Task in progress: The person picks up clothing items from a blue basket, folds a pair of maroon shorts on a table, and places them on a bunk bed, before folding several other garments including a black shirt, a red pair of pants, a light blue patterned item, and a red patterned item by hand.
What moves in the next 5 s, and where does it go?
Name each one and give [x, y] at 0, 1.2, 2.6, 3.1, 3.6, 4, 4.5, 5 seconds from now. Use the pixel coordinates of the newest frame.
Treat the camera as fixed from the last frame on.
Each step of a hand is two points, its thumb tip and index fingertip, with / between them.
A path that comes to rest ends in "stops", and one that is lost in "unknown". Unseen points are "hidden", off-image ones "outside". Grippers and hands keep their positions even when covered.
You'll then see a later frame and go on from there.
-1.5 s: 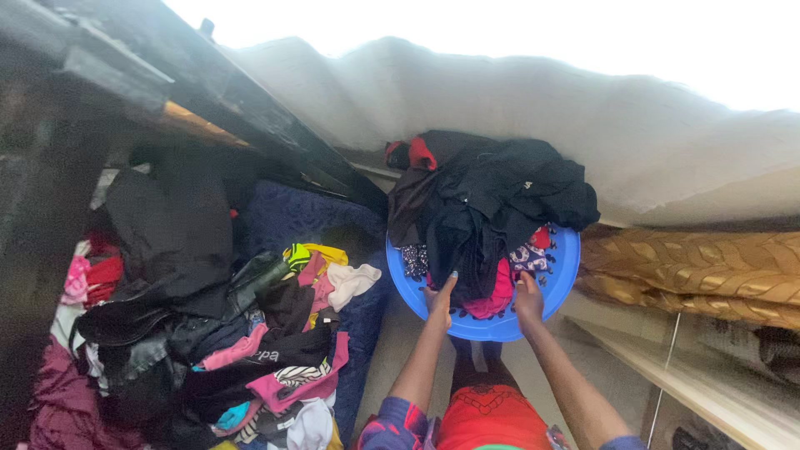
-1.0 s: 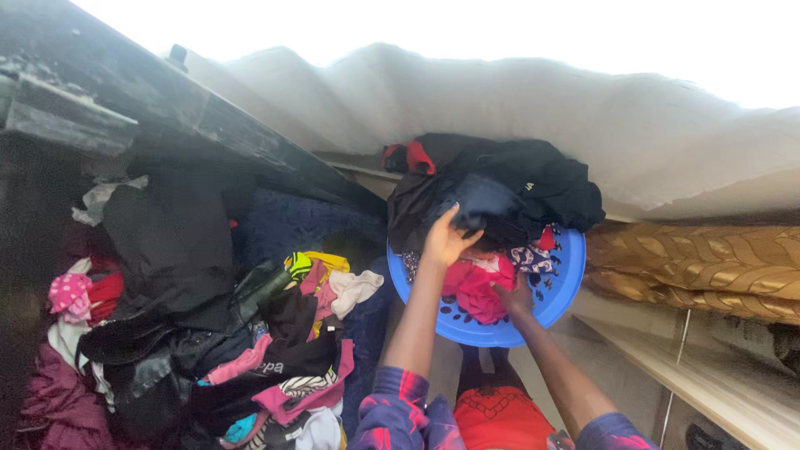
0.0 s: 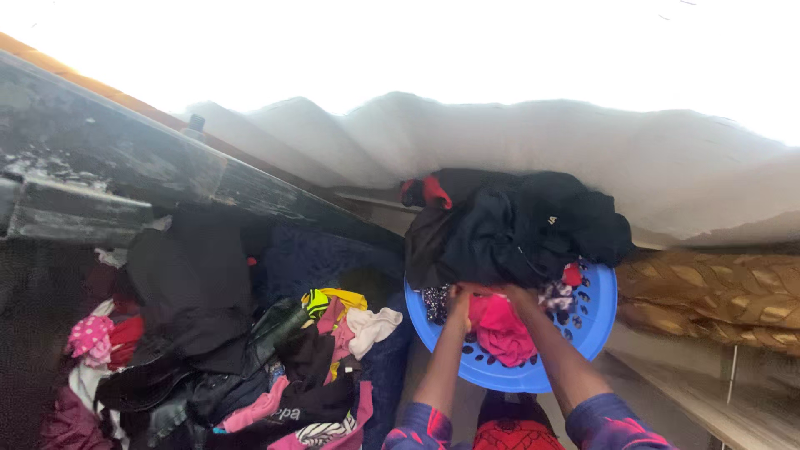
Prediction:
folded navy garment: hidden outside [491, 411] outside outside outside hidden hidden
bundle of orange and pink clothes: [498, 319] [513, 432] [504, 404] [485, 442] outside outside outside hidden
left hand: [473, 279]/[467, 279] [511, 427]/[501, 408] [490, 318]/[473, 311] [463, 363]/[478, 354] [418, 434]/[462, 408] outside outside outside
right hand: [497, 275]/[517, 267] [549, 433]/[548, 412] [489, 363]/[500, 311] [517, 396]/[513, 362] outside outside outside outside

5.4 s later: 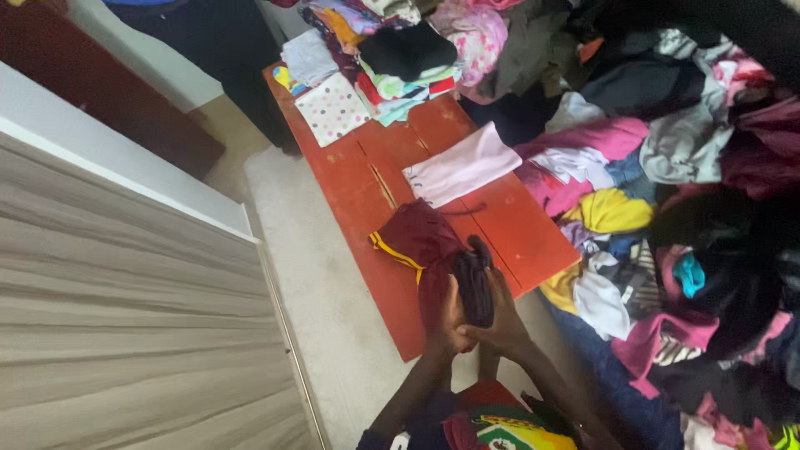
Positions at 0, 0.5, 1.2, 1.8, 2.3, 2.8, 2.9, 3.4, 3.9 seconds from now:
maroon shorts with yellow stripes: [421, 252] [421, 252] [421, 252] [455, 255] [465, 265] [475, 267] [479, 264] [482, 253] [467, 183]
folded navy garment: [472, 285] [513, 213] [519, 205] stops
left hand: [448, 274]/[484, 273] [483, 236]/[500, 230] [428, 254]/[430, 252] [411, 234]/[418, 231] [455, 239]/[443, 229] [455, 233]/[442, 212] [455, 234]/[438, 217] [431, 247]/[439, 232] [378, 166]/[380, 149]
right hand: [458, 326]/[485, 266] [519, 254]/[521, 223] [523, 238]/[513, 210] [464, 245]/[459, 215] [450, 224]/[447, 202] [466, 224]/[458, 204] [474, 219]/[469, 204] [509, 225]/[499, 209] [524, 134]/[523, 117]

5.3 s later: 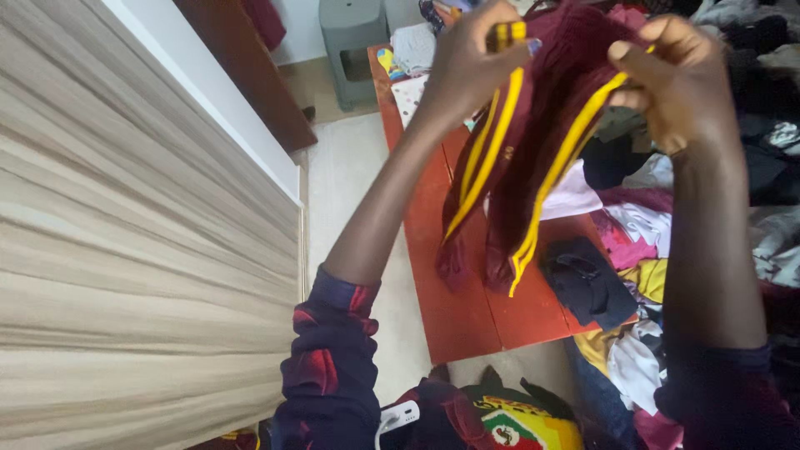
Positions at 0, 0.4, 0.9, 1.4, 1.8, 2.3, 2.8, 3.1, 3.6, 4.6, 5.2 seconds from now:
maroon shorts with yellow stripes: [544, 125] [527, 141] [566, 141] [645, 194] [544, 277] [490, 302] [479, 309] [483, 311] [482, 305] [479, 303] [475, 306]
left hand: [528, 43]/[517, 25] [568, 10]/[565, 4] [564, 82]/[541, 22] [487, 274]/[498, 257] [390, 241]/[404, 234] [445, 224]/[443, 222] [442, 304]/[438, 304] [478, 275]/[479, 272] [494, 259]/[497, 258] [412, 212]/[403, 204] [392, 210]/[379, 195]
right hand: [625, 48]/[638, 34] [598, 36]/[598, 17] [631, 38]/[631, 25] [670, 152]/[677, 139] [647, 293]/[657, 285] [599, 375]/[619, 388] [588, 373]/[609, 383] [585, 379]/[609, 386] [585, 378]/[611, 388] [587, 365]/[601, 372] [585, 371]/[603, 381]

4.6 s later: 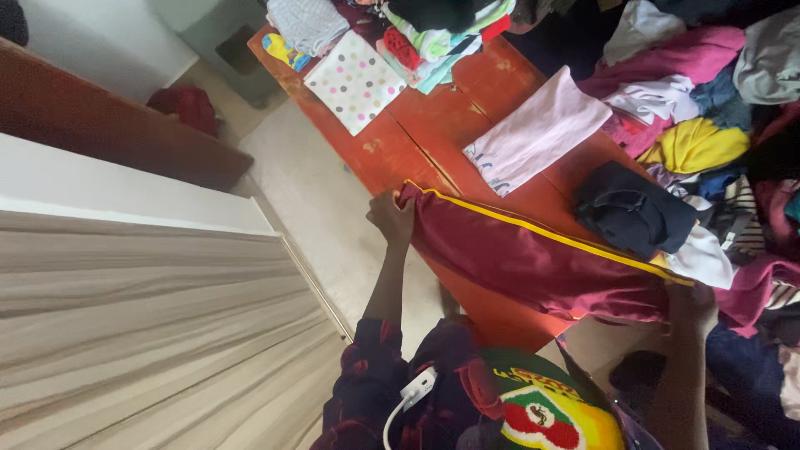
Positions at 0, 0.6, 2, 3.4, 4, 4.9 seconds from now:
maroon shorts with yellow stripes: [531, 260] [527, 264] [559, 260] [481, 237] [472, 226] [464, 227]
left hand: [413, 198]/[399, 195] [392, 208]/[370, 201] [545, 278]/[558, 246] [447, 209]/[430, 173] [428, 197]/[408, 166] [424, 193]/[402, 166]
right hand: [667, 270]/[681, 266] [662, 269]/[681, 269] [704, 277]/[705, 266] [547, 261]/[564, 253] [527, 252]/[534, 244] [514, 236]/[533, 216]

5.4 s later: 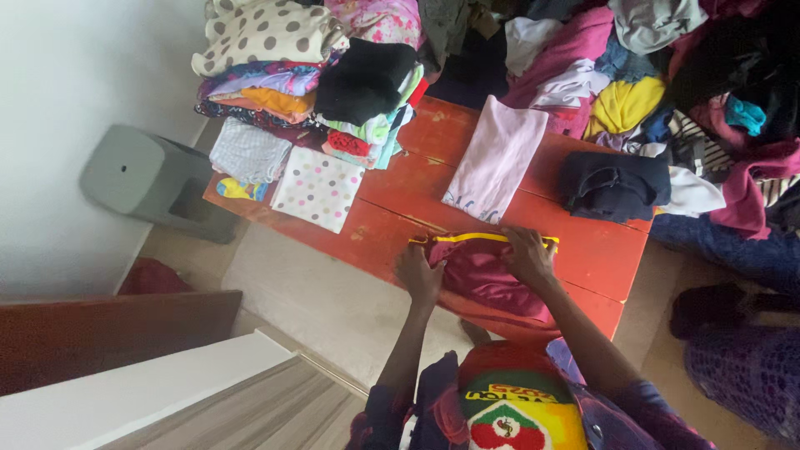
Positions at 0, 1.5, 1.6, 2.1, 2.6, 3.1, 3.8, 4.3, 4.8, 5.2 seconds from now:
maroon shorts with yellow stripes: [485, 273] [471, 271] [473, 276] [492, 286] [508, 287] [428, 272] [416, 203] [499, 13] outside hidden
left hand: [444, 262]/[420, 245] [473, 296]/[490, 294] [460, 294]/[474, 283] [478, 303]/[482, 283] [478, 313]/[485, 282] [392, 294]/[411, 253] [375, 226]/[418, 171] [394, 76]/outside outside outside
right hand: [504, 255]/[506, 229] [527, 274]/[527, 267] [530, 282]/[529, 272] [564, 265]/[527, 276] [520, 298]/[488, 303] [477, 254]/[460, 245] [459, 177]/[456, 146] outside outside unknown

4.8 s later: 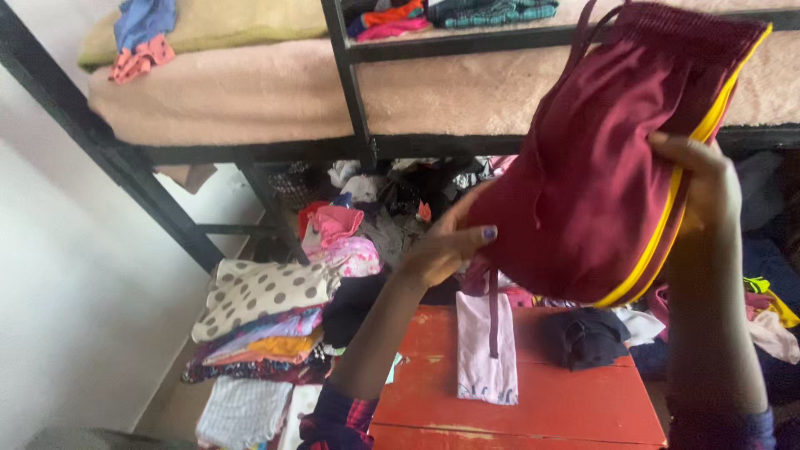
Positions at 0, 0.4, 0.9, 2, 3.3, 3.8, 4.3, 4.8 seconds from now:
maroon shorts with yellow stripes: [612, 162] [606, 84] outside outside outside outside outside outside
left hand: [490, 233]/[502, 184] [475, 114]/[489, 81] outside outside outside outside outside [448, 6]/outside
right hand: [661, 143]/[646, 109] [675, 39]/[663, 24] outside outside outside outside outside outside

